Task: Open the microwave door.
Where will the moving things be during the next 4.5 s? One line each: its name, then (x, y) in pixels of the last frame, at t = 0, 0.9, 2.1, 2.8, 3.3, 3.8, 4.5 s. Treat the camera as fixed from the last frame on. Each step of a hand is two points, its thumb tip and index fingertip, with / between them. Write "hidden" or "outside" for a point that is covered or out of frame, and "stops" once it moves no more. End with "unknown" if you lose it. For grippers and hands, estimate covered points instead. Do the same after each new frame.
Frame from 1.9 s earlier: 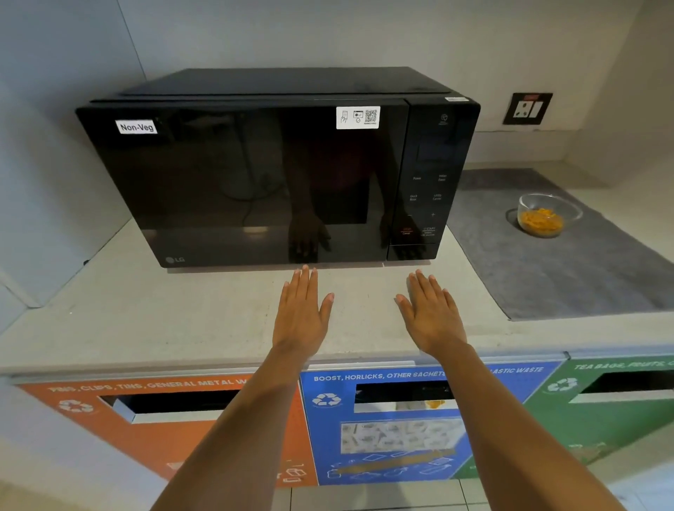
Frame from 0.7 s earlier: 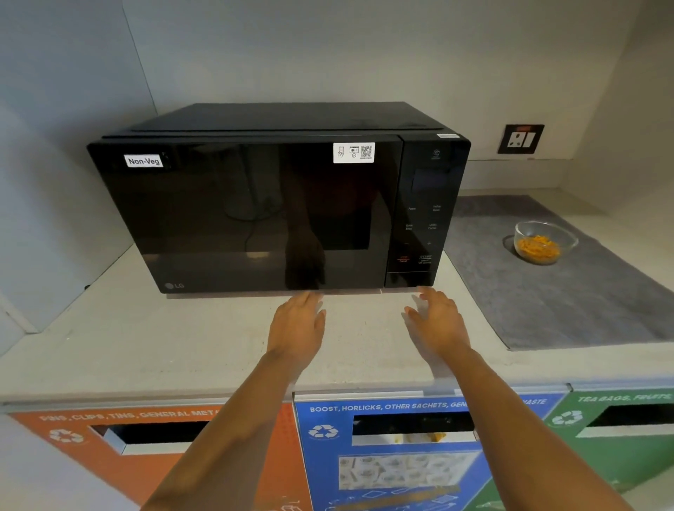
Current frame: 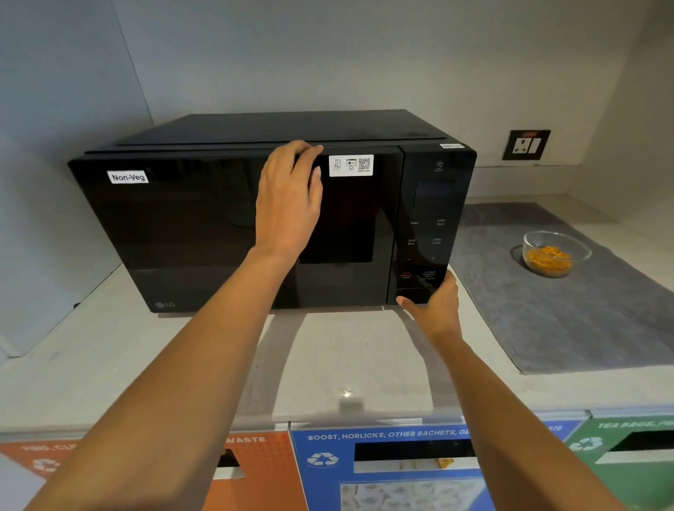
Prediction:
black microwave door: (251, 236) (246, 239) (219, 314) (25, 431) outside (8, 367) outside
left hand: (314, 167)/(313, 143) (317, 164)/(315, 154) (254, 197)/(247, 200) outside outside outside/(5, 220) outside
right hand: (396, 295)/(433, 268) (394, 292)/(431, 268) (410, 345)/(421, 321) stops

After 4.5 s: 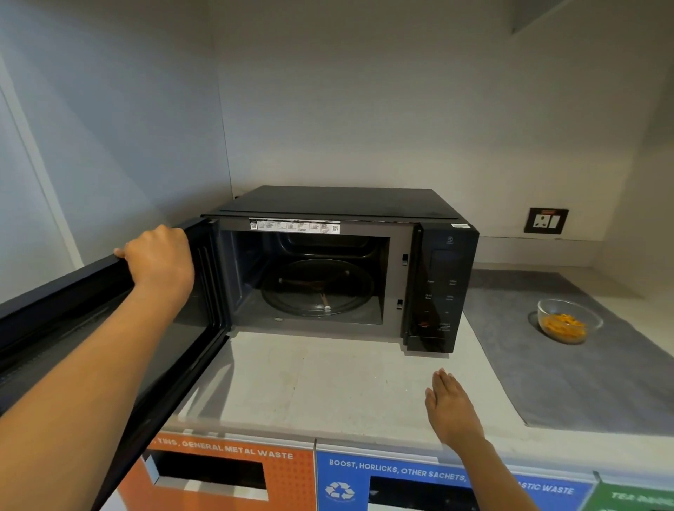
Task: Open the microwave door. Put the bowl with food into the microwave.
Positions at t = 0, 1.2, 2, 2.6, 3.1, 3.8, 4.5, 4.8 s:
black microwave door: (126, 353) (142, 339) stops
glass bowl of orange food: (567, 322) (567, 322) (564, 323) (552, 313) (503, 328) (333, 291) (328, 282) (321, 261)
left hand: (149, 277)/(154, 268) (473, 319)/(476, 340) (546, 314)/(545, 319) (524, 306)/(528, 311) (469, 313)/(474, 322) (306, 277)/(317, 284) (305, 273)/(310, 273) (303, 253)/(303, 256)
right hand: (423, 389)/(437, 368) (582, 322)/(577, 319) (596, 322)/(591, 326) (571, 305)/(573, 303) (499, 354)/(522, 305) (314, 313)/(354, 272) (322, 294)/(346, 267) (319, 276)/(331, 253)

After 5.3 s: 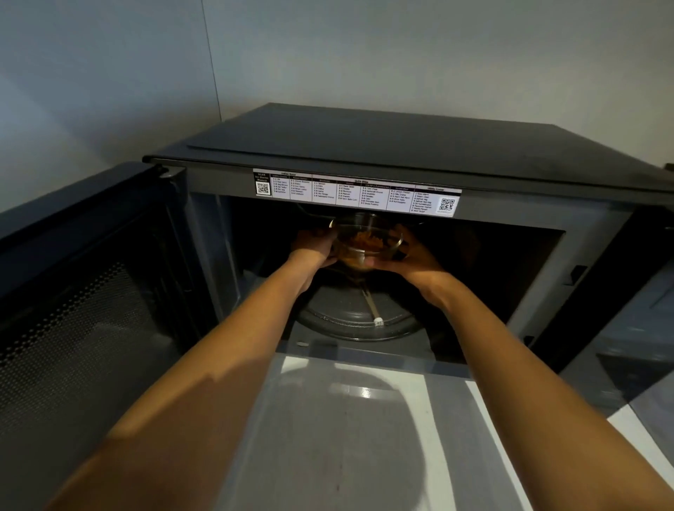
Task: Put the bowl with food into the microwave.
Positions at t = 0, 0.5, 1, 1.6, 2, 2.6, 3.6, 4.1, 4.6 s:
glass bowl of orange food: (365, 243) (361, 249) (364, 250) (363, 251) (362, 251) (362, 250) (361, 251) (362, 252) (364, 257)
left hand: (338, 230)/(337, 232) (334, 241)/(336, 241) (335, 243)/(336, 241) (328, 242)/(331, 244) (330, 243)/(332, 243) (330, 244)/(331, 242) (329, 244)/(332, 239) (322, 250)/(326, 246) (300, 247)/(314, 246)
right hand: (366, 266)/(381, 230) (360, 274)/(372, 236) (362, 272)/(377, 236) (366, 277)/(378, 238) (364, 275)/(376, 239) (366, 274)/(376, 240) (368, 274)/(381, 240) (376, 284)/(393, 245) (405, 302)/(419, 274)

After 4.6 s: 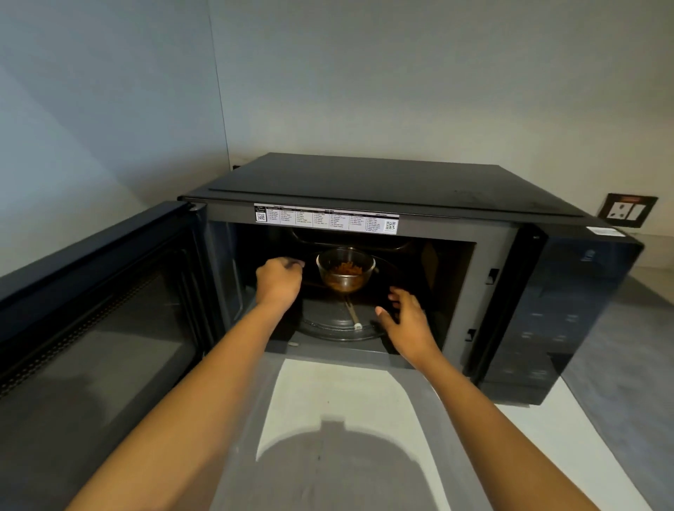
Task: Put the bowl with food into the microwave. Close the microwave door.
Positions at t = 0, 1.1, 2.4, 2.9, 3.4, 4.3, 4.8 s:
black microwave door: (105, 353) (95, 406) (324, 351) (328, 310) (333, 306) stops
left hand: (292, 264)/(304, 263) (24, 304)/(19, 278) (364, 274)/(319, 235) (376, 251)/(345, 216) (375, 242)/(349, 212) stops
right hand: (378, 307)/(390, 286) (464, 458)/(470, 428) (473, 447)/(476, 417) (474, 443)/(483, 413) (473, 443)/(491, 412) (471, 447)/(492, 415) (469, 447)/(490, 416)

